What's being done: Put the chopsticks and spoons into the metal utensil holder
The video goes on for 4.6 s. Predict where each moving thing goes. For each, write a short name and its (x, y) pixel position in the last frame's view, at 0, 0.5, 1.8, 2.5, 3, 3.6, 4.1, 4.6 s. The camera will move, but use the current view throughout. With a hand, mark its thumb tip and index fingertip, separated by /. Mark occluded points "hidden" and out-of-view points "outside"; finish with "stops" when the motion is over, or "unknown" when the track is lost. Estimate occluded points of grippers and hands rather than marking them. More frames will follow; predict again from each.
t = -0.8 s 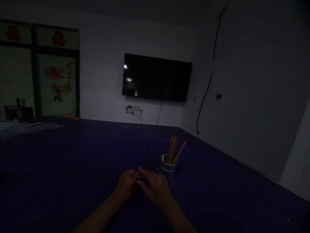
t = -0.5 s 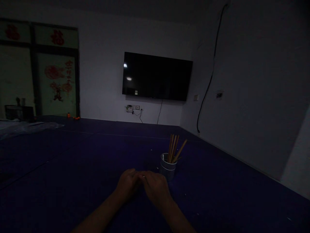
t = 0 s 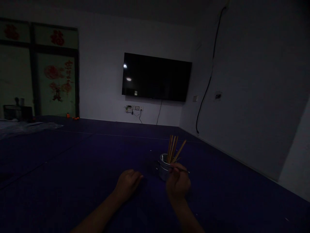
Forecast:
metal utensil holder: (165, 168) (165, 168) (165, 168) (169, 165) (178, 165) (188, 166) (186, 169) (186, 169)
thin chopstick: (177, 169) (180, 159) (177, 152) hidden hidden hidden hidden hidden
left hand: (141, 176)/(139, 180) (141, 176)/(139, 180) (141, 178)/(139, 183) (141, 177)/(140, 182) (142, 178)/(139, 183) (142, 178)/(140, 184) (140, 180)/(144, 167) (139, 182)/(142, 183)
right hand: (176, 169)/(169, 168) (182, 158)/(177, 157) (168, 158)/(169, 162) (161, 165)/(179, 160) unknown

